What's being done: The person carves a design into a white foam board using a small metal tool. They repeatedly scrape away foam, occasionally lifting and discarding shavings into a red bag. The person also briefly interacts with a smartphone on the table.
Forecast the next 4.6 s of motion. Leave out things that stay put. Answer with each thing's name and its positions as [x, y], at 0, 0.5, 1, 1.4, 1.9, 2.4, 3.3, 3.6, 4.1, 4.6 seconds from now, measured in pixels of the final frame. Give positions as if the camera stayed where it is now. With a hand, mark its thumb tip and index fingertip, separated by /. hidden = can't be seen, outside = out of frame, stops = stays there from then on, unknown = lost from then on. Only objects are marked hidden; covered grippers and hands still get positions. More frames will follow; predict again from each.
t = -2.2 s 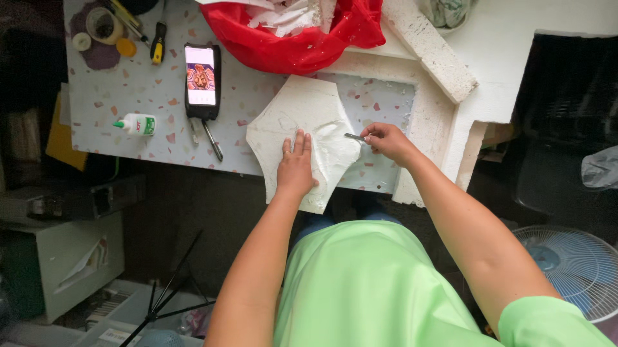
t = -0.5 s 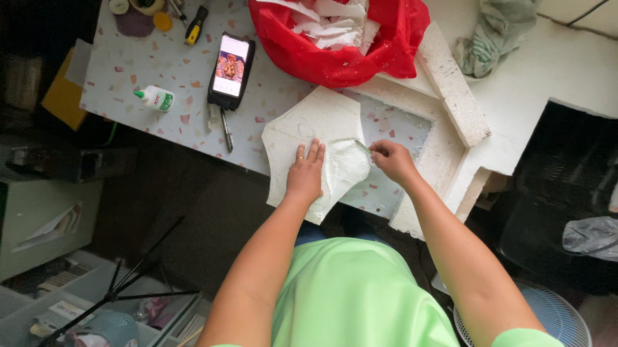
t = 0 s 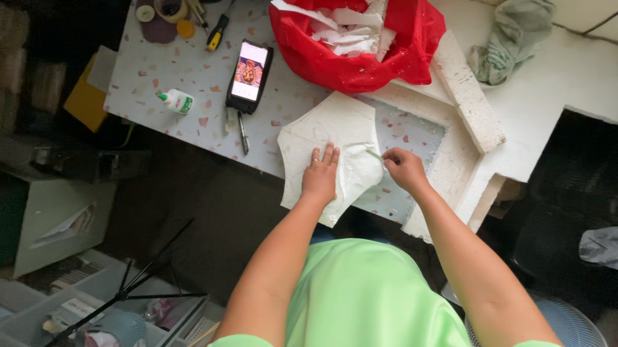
thin metal carving blade: [379, 155] [378, 159] [382, 151] [371, 144] [360, 139] stops
right hand: [385, 162]/[383, 158] [386, 169]/[383, 162] [391, 159]/[390, 154] [380, 150]/[377, 145] [374, 138]/[369, 138] stops

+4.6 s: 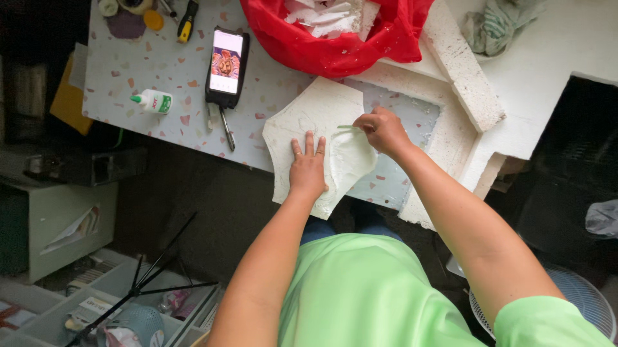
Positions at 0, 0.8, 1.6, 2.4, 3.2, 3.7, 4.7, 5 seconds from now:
white polygonal foam board: [320, 145] [320, 145] [319, 144] [316, 147] [311, 157] [314, 156] stops
thin metal carving blade: [348, 126] [346, 127] [368, 129] [371, 139] [339, 139] [332, 143] [326, 137] [326, 132]
left hand: [326, 191]/[320, 140] [326, 190]/[321, 139] [325, 190]/[319, 139] [282, 149]/[261, 128] [280, 165]/[268, 134] [295, 182]/[297, 140] [293, 182]/[301, 144] [293, 181]/[302, 144]
right hand: [364, 124]/[357, 126] [364, 125]/[354, 128] [381, 131]/[373, 128] [375, 142]/[373, 138] [343, 149]/[343, 147] [337, 153]/[338, 149] [324, 147]/[329, 137] [323, 141]/[328, 132]

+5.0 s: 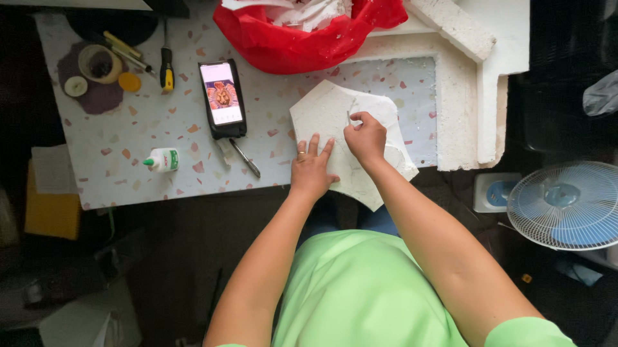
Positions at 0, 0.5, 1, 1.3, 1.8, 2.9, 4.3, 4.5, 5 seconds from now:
thin metal carving blade: [350, 120] [409, 134] [412, 111] [374, 126] [335, 146] [328, 138] [332, 142] [333, 143] [338, 145]
left hand: [337, 180]/[330, 141] [307, 120]/[282, 108] [293, 145]/[274, 144] [299, 166]/[284, 165] [321, 167]/[307, 138] stops
right hand: [351, 129]/[351, 119] [408, 146]/[408, 142] [408, 124]/[408, 121] [379, 129]/[373, 122] [337, 149]/[334, 140] [332, 151]/[330, 146] [341, 154]/[340, 154] [343, 154]/[341, 154] [352, 152]/[349, 153]

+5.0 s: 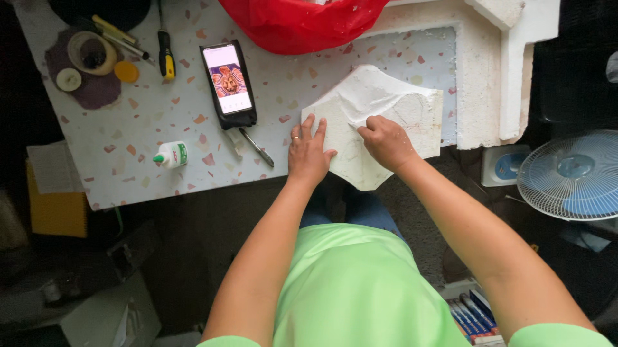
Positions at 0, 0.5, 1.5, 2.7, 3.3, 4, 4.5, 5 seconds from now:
thin metal carving blade: [354, 127] [357, 125] [346, 124] [347, 122] [355, 122] [375, 118] [377, 99] [389, 100]
small white foam shaving: hidden hidden hidden hidden hidden [346, 104] [345, 63] outside
left hand: [334, 153]/[322, 121] [334, 153]/[322, 121] [334, 154]/[321, 122] [331, 156]/[322, 122] [332, 155]/[321, 121] [345, 112]/[351, 100] [345, 63]/[344, 61] [338, 40]/[333, 23]
right hand: [370, 134]/[367, 135] [371, 129]/[374, 134] [349, 130]/[346, 122] [355, 133]/[350, 127] [370, 127]/[363, 123] [382, 127]/[378, 118] [385, 111]/[383, 101] [395, 112]/[392, 104]

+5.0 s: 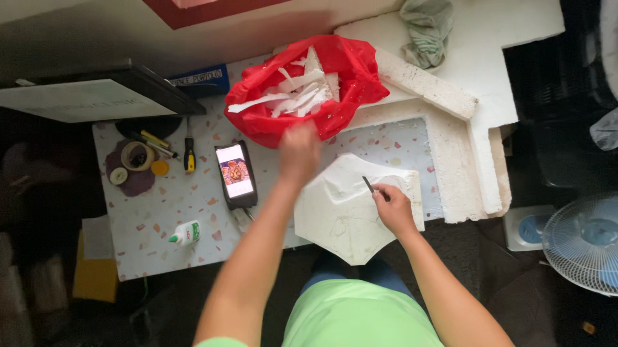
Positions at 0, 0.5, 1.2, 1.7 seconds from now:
white polygonal foam board: [355, 207] [355, 207] [356, 210] [339, 204]
thin metal carving blade: [369, 184] [375, 192] [403, 182] [405, 194]
left hand: [318, 142]/[313, 131] [311, 166]/[311, 165] [314, 230]/[289, 222] [296, 207]/[275, 196]
right hand: [374, 194]/[372, 187] [380, 202]/[379, 196] [406, 191]/[407, 187] [406, 203]/[408, 198]

